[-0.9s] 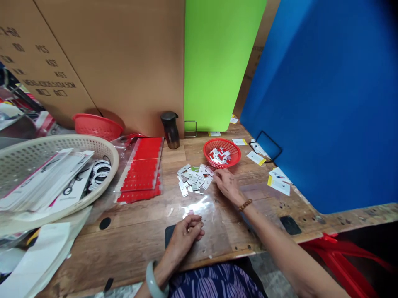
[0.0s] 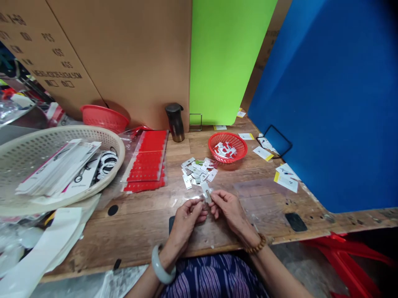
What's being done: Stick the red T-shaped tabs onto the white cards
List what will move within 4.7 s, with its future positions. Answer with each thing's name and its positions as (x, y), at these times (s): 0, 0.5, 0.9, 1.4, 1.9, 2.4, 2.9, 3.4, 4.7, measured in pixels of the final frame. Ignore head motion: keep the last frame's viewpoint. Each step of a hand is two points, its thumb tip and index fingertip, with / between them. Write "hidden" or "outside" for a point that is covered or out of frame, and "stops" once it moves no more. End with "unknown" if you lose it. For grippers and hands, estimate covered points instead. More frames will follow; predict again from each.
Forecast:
small white card: (206, 193) (193, 225) (183, 196) (187, 192) (188, 191) (194, 203) (200, 213) (201, 214) (203, 209)
red T-shaped tab: hidden (194, 207) (193, 207) (192, 206) (190, 206) (206, 206) (206, 213) (207, 214) (208, 211)
left hand: (204, 203)/(204, 202) (200, 226)/(195, 224) (185, 198)/(180, 198) (192, 192)/(188, 191) (191, 192)/(188, 190) (196, 207)/(194, 199) (206, 220)/(203, 208) (210, 220)/(205, 209) (209, 211)/(204, 205)
right hand: (210, 194)/(210, 202) (202, 216)/(203, 226) (199, 204)/(196, 204) (199, 203)/(194, 205) (198, 208)/(196, 214) (211, 205)/(214, 208) (212, 212)/(212, 215) stops

